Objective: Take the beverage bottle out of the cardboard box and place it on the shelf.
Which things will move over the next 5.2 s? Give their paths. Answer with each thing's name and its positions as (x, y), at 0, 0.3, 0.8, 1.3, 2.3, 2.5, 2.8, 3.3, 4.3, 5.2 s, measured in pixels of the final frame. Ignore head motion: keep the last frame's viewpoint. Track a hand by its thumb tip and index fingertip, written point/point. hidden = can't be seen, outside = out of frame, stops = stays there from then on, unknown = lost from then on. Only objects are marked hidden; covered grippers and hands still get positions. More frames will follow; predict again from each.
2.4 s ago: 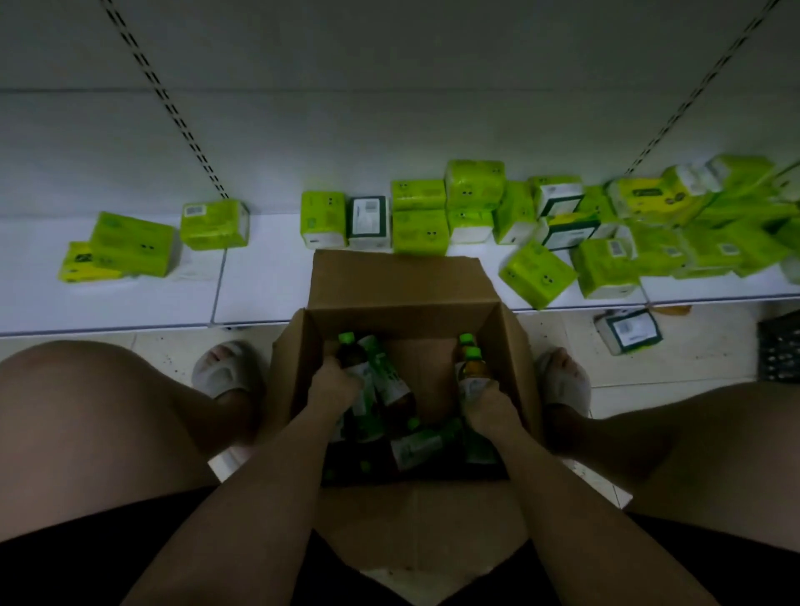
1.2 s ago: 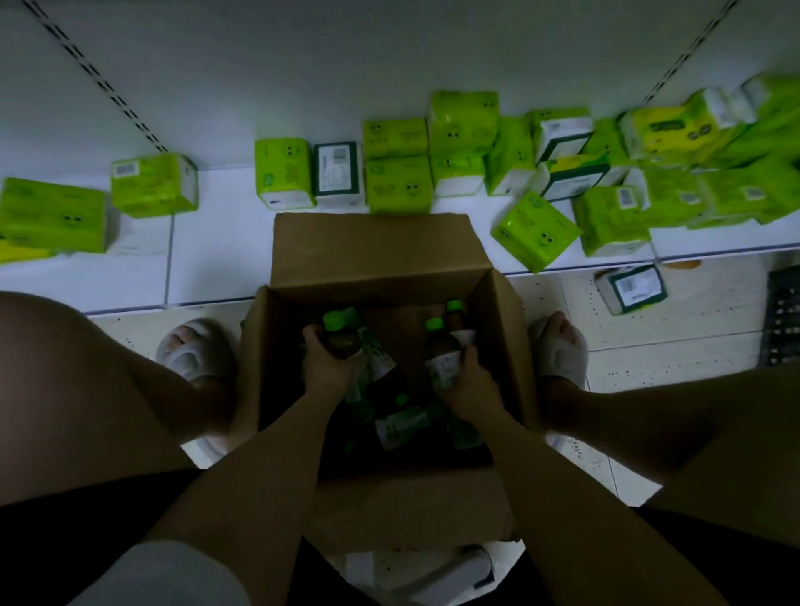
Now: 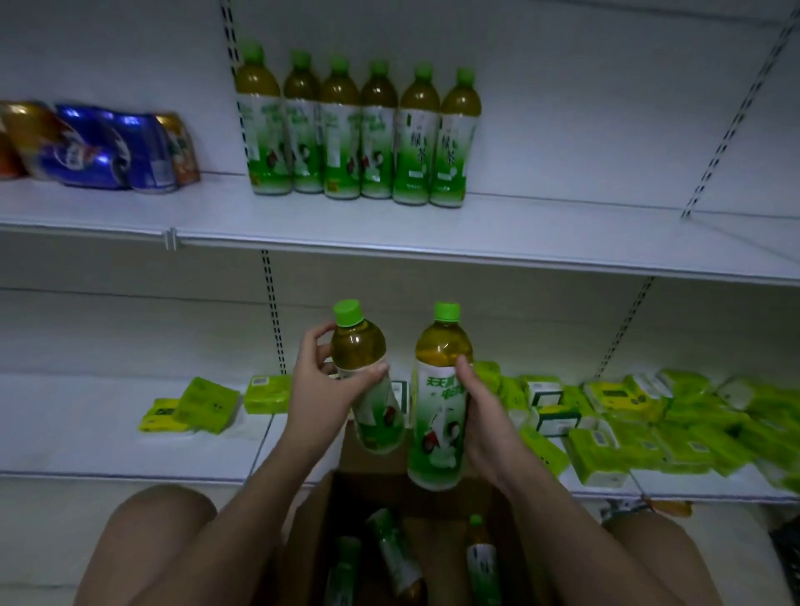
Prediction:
green tea bottle: (366, 379) (321, 244) (305, 119) (322, 142) (304, 134) (267, 130) (238, 123) (239, 116) stops
green tea bottle: (440, 397) (438, 263) (436, 126) (422, 147) (365, 142) (329, 136) (297, 128) (292, 124) stops
left hand: (386, 371)/(347, 325) (348, 234)/(302, 168) (320, 83)/(267, 28) (341, 106)/(302, 56) (328, 179)/(301, 146) (290, 171)/(262, 146) (260, 162)/(233, 148) (272, 185)/(234, 146) (303, 205)/(290, 185) (356, 581)/(339, 559)
right hand: (452, 361)/(419, 364) (458, 224)/(420, 235) (448, 52)/(422, 86) (423, 89)/(432, 114) (357, 196)/(372, 161) (321, 187)/(336, 156) (292, 173)/(312, 156) (292, 190)/(312, 160) (327, 203)/(337, 223) (433, 593)/(434, 589)

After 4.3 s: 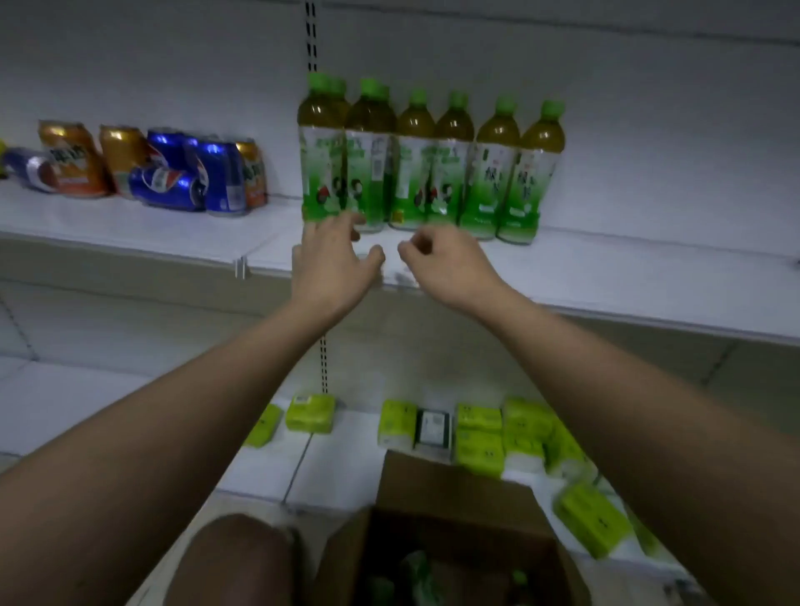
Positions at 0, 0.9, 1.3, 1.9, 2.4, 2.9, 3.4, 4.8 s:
green tea bottle: hidden outside outside outside outside (427, 484) (423, 376) (399, 174)
green tea bottle: hidden outside outside outside outside (486, 575) (519, 415) (505, 184)
left hand: (377, 241)/(363, 218) outside outside outside outside/(420, 603) (449, 509)/(426, 474) (446, 396)/(433, 369) (431, 193)/(399, 173)
right hand: (402, 240)/(410, 261) outside outside outside outside outside/(498, 581) (497, 441)/(519, 419) (483, 216)/(516, 192)

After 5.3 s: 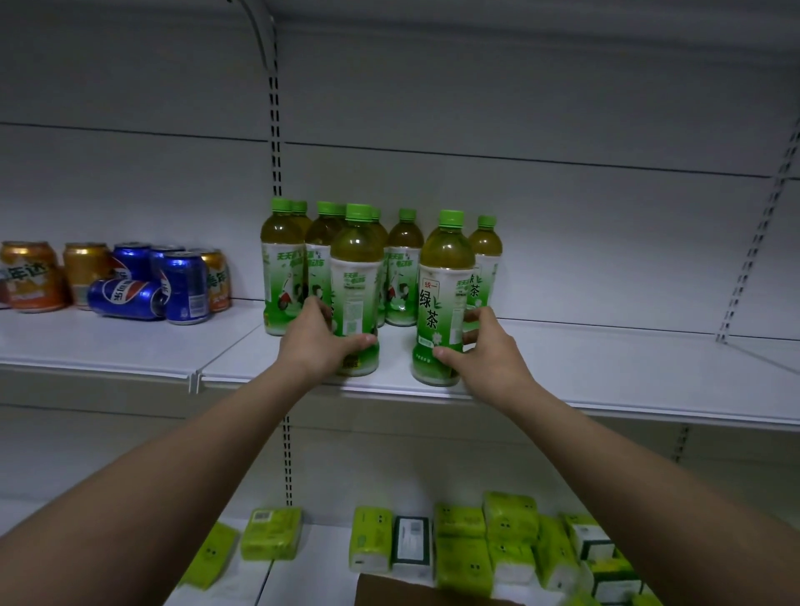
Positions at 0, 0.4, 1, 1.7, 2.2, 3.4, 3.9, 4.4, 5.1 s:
green tea bottle: (356, 290) (361, 275) (360, 272) hidden hidden (369, 271) stops
green tea bottle: (442, 297) (408, 280) (401, 270) hidden hidden (407, 265) stops
green tea bottle: outside outside outside outside outside (443, 495) (435, 287) (442, 280) (444, 275)
green tea bottle: outside outside outside outside outside (522, 522) (510, 308) (491, 285) (483, 278)
left hand: (377, 336)/(335, 310) (376, 316)/(347, 302) (369, 311)/(340, 290) outside outside (477, 536)/(442, 502) (481, 309)/(436, 267) (470, 285)/(442, 277) (457, 301)/(419, 260)
right hand: (433, 348)/(457, 319) (395, 324)/(422, 303) (397, 319)/(419, 305) (476, 601)/outside outside (478, 555)/(521, 520) (469, 343)/(528, 277) (469, 302)/(495, 283) (478, 318)/(484, 286)

